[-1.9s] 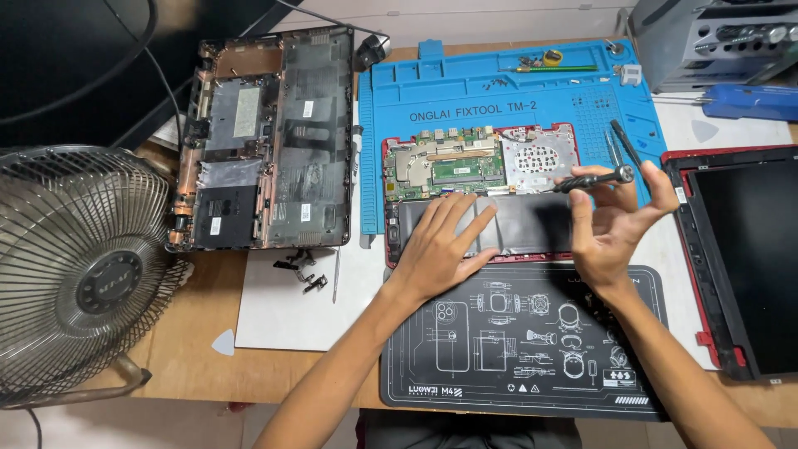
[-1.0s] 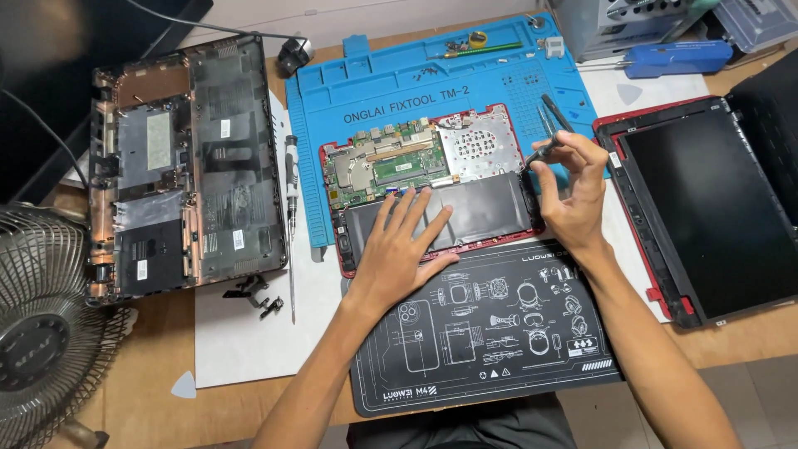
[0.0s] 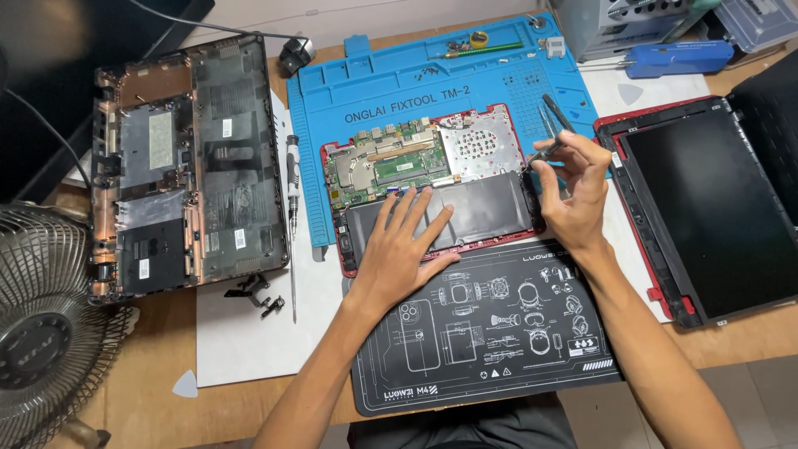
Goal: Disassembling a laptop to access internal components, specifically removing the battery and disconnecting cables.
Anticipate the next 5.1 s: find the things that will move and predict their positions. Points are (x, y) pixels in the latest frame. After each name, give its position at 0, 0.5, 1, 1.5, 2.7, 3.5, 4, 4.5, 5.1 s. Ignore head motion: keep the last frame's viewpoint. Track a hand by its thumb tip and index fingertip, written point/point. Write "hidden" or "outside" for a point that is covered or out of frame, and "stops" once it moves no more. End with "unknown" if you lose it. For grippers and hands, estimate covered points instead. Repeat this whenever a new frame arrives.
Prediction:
black precision screwdriver: (545, 152) (542, 158) (542, 152) (543, 150) (543, 157) (541, 150) (481, 235) (471, 247) (479, 243)
left hand: (460, 257)/(452, 209) (461, 257)/(452, 209) (460, 258)/(452, 210) (460, 258)/(452, 210) (461, 256)/(449, 211) (459, 252)/(448, 213) (448, 235)/(442, 206) (442, 236)/(442, 225) (443, 236)/(438, 231)
right hand: (539, 161)/(566, 134) (523, 168)/(559, 140) (533, 162)/(564, 132) (540, 154)/(561, 128) (524, 162)/(560, 138) (528, 160)/(562, 128) (462, 237)/(468, 226) (454, 249)/(464, 238) (459, 245)/(478, 238)

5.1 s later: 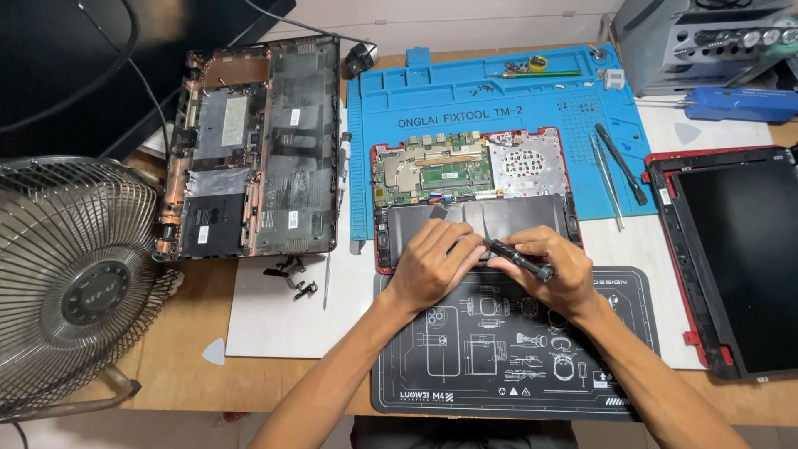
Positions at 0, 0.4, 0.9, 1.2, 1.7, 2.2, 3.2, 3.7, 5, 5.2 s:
black precision screwdriver: (517, 258) (512, 254) (514, 248) (507, 253) (497, 253) (508, 255) (519, 254) (517, 223) (377, 195) (382, 200)
left hand: (484, 245)/(479, 240) (476, 239)/(477, 237) (477, 237)/(478, 238) (472, 236)/(473, 240) (473, 238)/(465, 243) (467, 230)/(465, 230) (465, 233)/(468, 230) (349, 183)/(371, 175) stops
right hand: (497, 257)/(517, 253) (492, 254)/(512, 249) (499, 248)/(509, 241) (492, 252)/(494, 245) (494, 253)/(492, 248) (493, 253)/(501, 249) (498, 253)/(510, 247) (500, 223)/(509, 218) (385, 206)/(383, 179) (389, 211)/(387, 188)

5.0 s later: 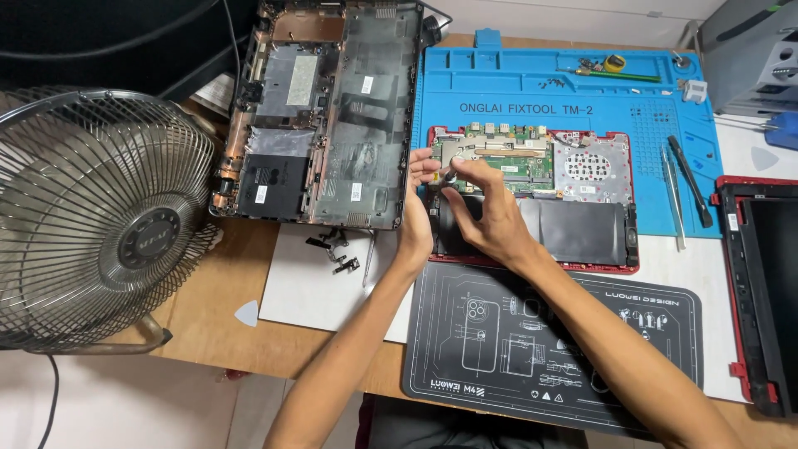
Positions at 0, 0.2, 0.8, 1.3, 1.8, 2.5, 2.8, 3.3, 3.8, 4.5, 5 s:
right hand: (450, 191)/(457, 162) (451, 197)/(458, 172) (447, 198)/(456, 175) (445, 198)/(454, 174) (443, 200)/(448, 173) (444, 203)/(449, 174) (442, 201)/(442, 170) (443, 199)/(437, 172) (440, 198)/(435, 172) (443, 201)/(443, 176) (437, 199)/(436, 174)

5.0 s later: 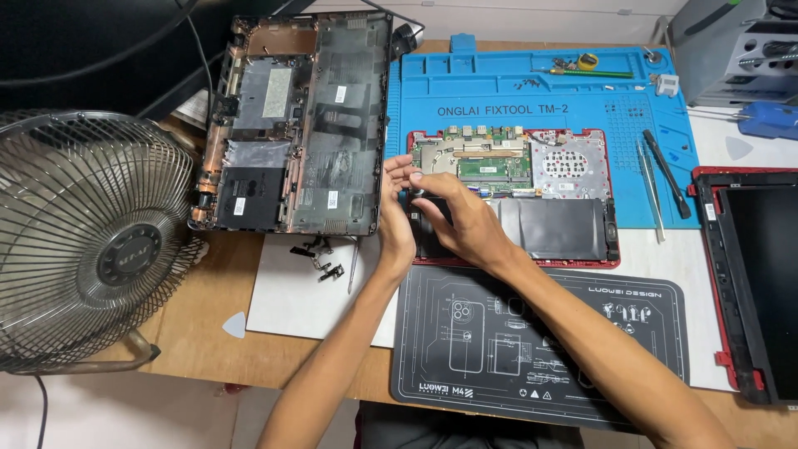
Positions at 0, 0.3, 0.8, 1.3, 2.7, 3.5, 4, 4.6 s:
black precision screwdriver: (415, 191) (417, 190) (424, 183) (420, 190) (422, 199) (462, 178) (464, 176) (458, 173)
right hand: (415, 202)/(411, 177) (416, 203)/(415, 177) (421, 202)/(428, 167) (417, 205)/(412, 188) (415, 208)/(420, 193) (449, 174)/(460, 153) (449, 171)/(457, 149) (442, 172)/(444, 146)

